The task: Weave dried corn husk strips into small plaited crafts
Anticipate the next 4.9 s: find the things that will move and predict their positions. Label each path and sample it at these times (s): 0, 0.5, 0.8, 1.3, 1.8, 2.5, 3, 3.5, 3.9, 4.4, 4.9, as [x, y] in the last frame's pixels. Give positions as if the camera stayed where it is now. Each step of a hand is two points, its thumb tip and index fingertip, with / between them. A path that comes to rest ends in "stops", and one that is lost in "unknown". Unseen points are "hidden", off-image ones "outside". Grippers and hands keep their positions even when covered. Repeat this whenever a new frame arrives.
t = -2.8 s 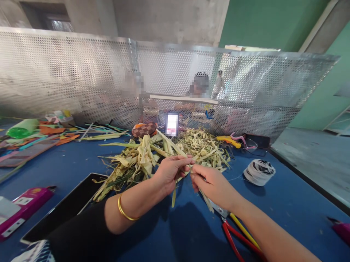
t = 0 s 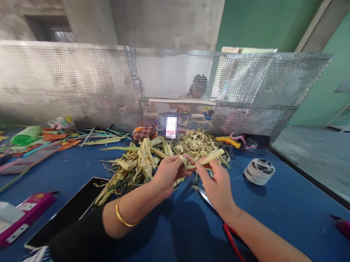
plaited corn husk strips: [189, 165] [193, 167] [195, 165] [192, 162] [194, 166] [201, 170] [196, 162] [193, 160] [192, 159] [193, 162] [195, 164]
left hand: [188, 156]/[193, 159] [195, 160]/[196, 164] [193, 167]/[196, 166] [190, 156]/[188, 157] [194, 162]/[191, 165] [206, 179]/[201, 183] [195, 159]/[192, 164] [194, 157]/[192, 163] [191, 156]/[184, 155] [196, 161]/[188, 160] [197, 164]/[190, 162]
right hand: [198, 165]/[197, 167] [199, 160]/[198, 164] [199, 160]/[200, 165] [195, 163]/[195, 164] [199, 166]/[193, 168] [201, 161]/[204, 169] [207, 159]/[205, 162] [204, 165]/[201, 163] [209, 161]/[202, 153] [215, 154]/[211, 157] [203, 162]/[208, 174]

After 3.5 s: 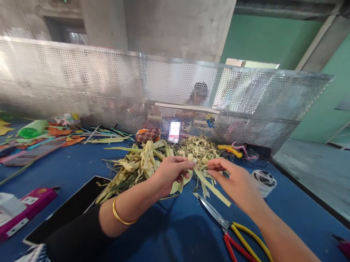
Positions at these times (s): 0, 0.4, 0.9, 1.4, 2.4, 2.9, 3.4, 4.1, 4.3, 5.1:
plaited corn husk strips: [197, 166] [196, 165] [197, 169] [198, 170] [201, 180] [207, 194] [208, 193] [201, 179] [201, 179] [196, 175]
left hand: [198, 163]/[196, 169] [195, 162]/[187, 160] [199, 167]/[192, 166] [200, 170]/[193, 168] [206, 189]/[200, 185] [213, 206]/[210, 210] [214, 203]/[213, 207] [205, 181]/[200, 185] [203, 180]/[201, 183] [198, 171]/[196, 173]
right hand: [207, 172]/[204, 170] [213, 168]/[206, 160] [220, 162]/[215, 165] [206, 169]/[211, 181] [201, 174]/[205, 184] [197, 172]/[201, 182] [206, 162]/[207, 167] [204, 174]/[207, 180] [206, 169]/[205, 173] [192, 188]/[189, 187]

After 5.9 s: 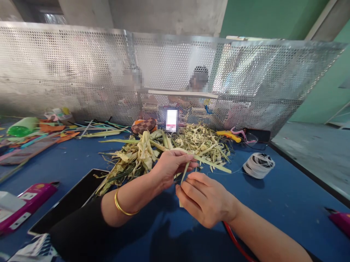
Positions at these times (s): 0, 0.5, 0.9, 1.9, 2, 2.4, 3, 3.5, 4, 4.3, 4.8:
plaited corn husk strips: [193, 158] [194, 158] [196, 159] [199, 168] [199, 169] [201, 174] [200, 169] [200, 169] [192, 157] [191, 158] [191, 154]
left hand: [193, 157]/[192, 159] [196, 153]/[191, 156] [196, 156]/[193, 159] [200, 169]/[198, 171] [202, 172]/[199, 176] [207, 178]/[205, 185] [206, 166]/[203, 179] [203, 168]/[198, 174] [196, 156]/[194, 158] [196, 157]/[191, 158] [191, 149]/[191, 154]
right hand: [182, 198]/[176, 192] [199, 160]/[201, 166] [204, 164]/[211, 175] [207, 162]/[207, 170] [205, 163]/[203, 171] [193, 163]/[196, 167] [200, 166]/[199, 172] [205, 163]/[204, 169] [191, 172]/[186, 171] [188, 178]/[186, 178] [200, 157]/[200, 162]

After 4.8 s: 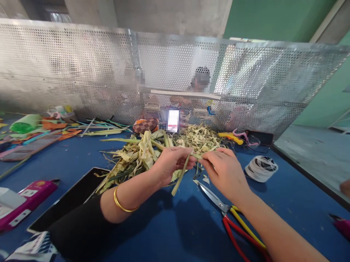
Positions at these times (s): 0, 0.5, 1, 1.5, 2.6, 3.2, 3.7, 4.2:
plaited corn husk strips: [193, 155] [197, 158] [198, 159] [199, 164] [201, 170] [186, 157] [186, 155] [197, 160]
left hand: [193, 150]/[193, 155] [197, 156]/[193, 161] [199, 157]/[199, 163] [204, 165]/[200, 172] [209, 178]/[203, 188] [188, 152]/[192, 153] [188, 152]/[193, 153] [201, 156]/[203, 164]
right hand: [202, 159]/[202, 163] [205, 164]/[212, 176] [202, 156]/[199, 162] [199, 157]/[203, 165] [198, 158]/[198, 164] [193, 168]/[191, 171] [189, 172]/[184, 170] [203, 155]/[203, 160]

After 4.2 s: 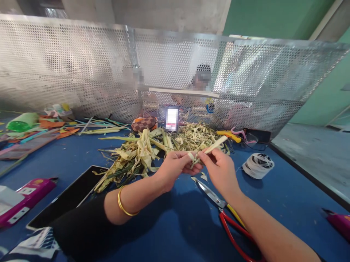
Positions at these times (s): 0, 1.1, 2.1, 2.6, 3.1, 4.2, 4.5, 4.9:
left hand: [198, 154]/[201, 162] [192, 152]/[187, 154] [202, 162]/[200, 166] [200, 160]/[194, 165] [200, 161]/[196, 164] [198, 162]/[190, 160] [197, 161]/[190, 159] [196, 160]/[189, 158]
right hand: [200, 153]/[200, 158] [197, 155]/[196, 158] [200, 154]/[205, 162] [203, 161]/[202, 166] [217, 162]/[208, 153] [201, 159]/[202, 165] stops

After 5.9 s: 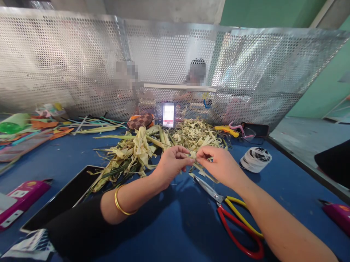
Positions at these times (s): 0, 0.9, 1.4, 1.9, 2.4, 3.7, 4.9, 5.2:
plaited corn husk strips: [194, 156] [199, 171] [202, 175] [198, 167] [186, 157] [187, 153] [191, 155] [193, 157]
left hand: [196, 160]/[189, 155] [201, 177]/[200, 181] [205, 184]/[200, 188] [205, 172]/[196, 177] [196, 156]/[189, 163] [191, 150]/[190, 150] [195, 156]/[191, 157] [199, 157]/[195, 163]
right hand: [198, 158]/[200, 164] [196, 158]/[198, 162] [204, 145]/[206, 149] [203, 159]/[206, 166] [191, 168]/[187, 171] [185, 183]/[178, 184] [198, 157]/[202, 168] [196, 148]/[200, 159]

